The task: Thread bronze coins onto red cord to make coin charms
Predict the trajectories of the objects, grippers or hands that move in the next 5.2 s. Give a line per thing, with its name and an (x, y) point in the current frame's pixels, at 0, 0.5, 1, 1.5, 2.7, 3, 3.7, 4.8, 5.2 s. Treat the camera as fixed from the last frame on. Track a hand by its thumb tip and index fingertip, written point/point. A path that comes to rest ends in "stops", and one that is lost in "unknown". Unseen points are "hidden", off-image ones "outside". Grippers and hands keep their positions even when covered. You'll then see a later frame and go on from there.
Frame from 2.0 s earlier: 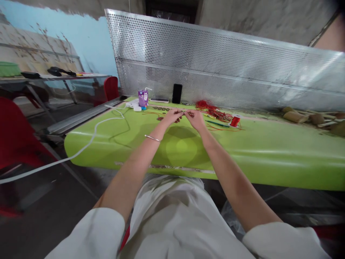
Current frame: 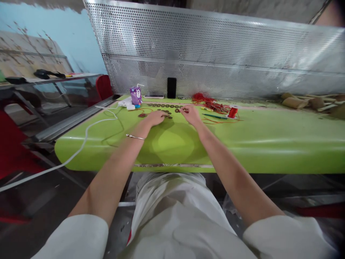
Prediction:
red cord: (182, 109) (182, 109) (183, 109) (178, 113) (178, 114) (176, 113) (174, 114) stops
right hand: (178, 110)/(179, 110) (178, 110)/(179, 110) (178, 110)/(179, 110) (174, 114)/(174, 114) (174, 114)/(174, 113) (174, 113)/(173, 112) (172, 114)/(173, 115) stops

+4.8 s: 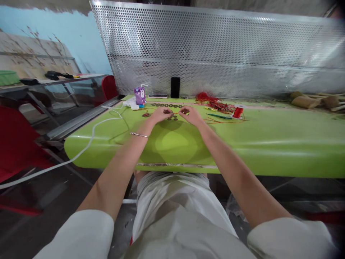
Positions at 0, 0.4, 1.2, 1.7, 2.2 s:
red cord: (179, 114) (177, 115) (186, 122) (182, 118) (173, 111)
right hand: (178, 112)/(178, 113) (176, 114)/(177, 115) (203, 94)/(194, 95) (181, 104)/(181, 105) (172, 110)/(172, 108)

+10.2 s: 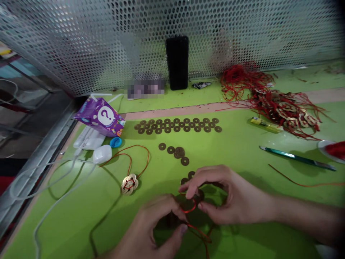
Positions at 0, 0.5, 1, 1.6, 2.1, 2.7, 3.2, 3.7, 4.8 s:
red cord: (195, 226) (201, 236) (185, 214) (191, 202) (188, 213) (189, 189) (212, 191) (202, 205) (177, 193)
bronze coin: (187, 205) (186, 203) (184, 206) (178, 199) (179, 198) (164, 194) (165, 196) (163, 198) (174, 193)
left hand: (182, 223)/(188, 227) (188, 232)/(191, 234) (182, 212)/(181, 216) (178, 208)/(174, 212) (177, 206)/(175, 210) (173, 193)/(165, 198) (172, 194)/(160, 203) (171, 197)/(160, 202) (178, 199)/(173, 203)
right hand: (202, 207)/(187, 200) (199, 205)/(183, 197) (196, 210)/(182, 197) (216, 170)/(204, 168) (187, 197)/(188, 200) (209, 179)/(211, 182) unknown

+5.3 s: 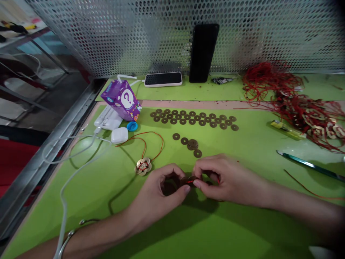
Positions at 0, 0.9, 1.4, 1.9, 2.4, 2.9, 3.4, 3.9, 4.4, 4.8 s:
red cord: (191, 181) (190, 177) (216, 174) (217, 166) (218, 165) (236, 185) (237, 173) (235, 174) (215, 183) (200, 172)
bronze coin: (189, 181) (189, 178) (186, 176) (180, 176) (179, 177) (198, 177) (199, 180) (198, 181) (195, 174) (188, 163)
left hand: (191, 186)/(186, 185) (190, 181)/(187, 184) (186, 177)/(183, 181) (171, 180)/(184, 178) (165, 182)/(176, 177) (181, 189)/(193, 180) (183, 195)/(194, 180) (185, 191)/(196, 182) (182, 182)/(191, 176) (181, 161)/(190, 165)
right hand: (197, 183)/(202, 187) (196, 180)/(198, 185) (232, 172)/(231, 173) (279, 137)/(270, 138) unknown

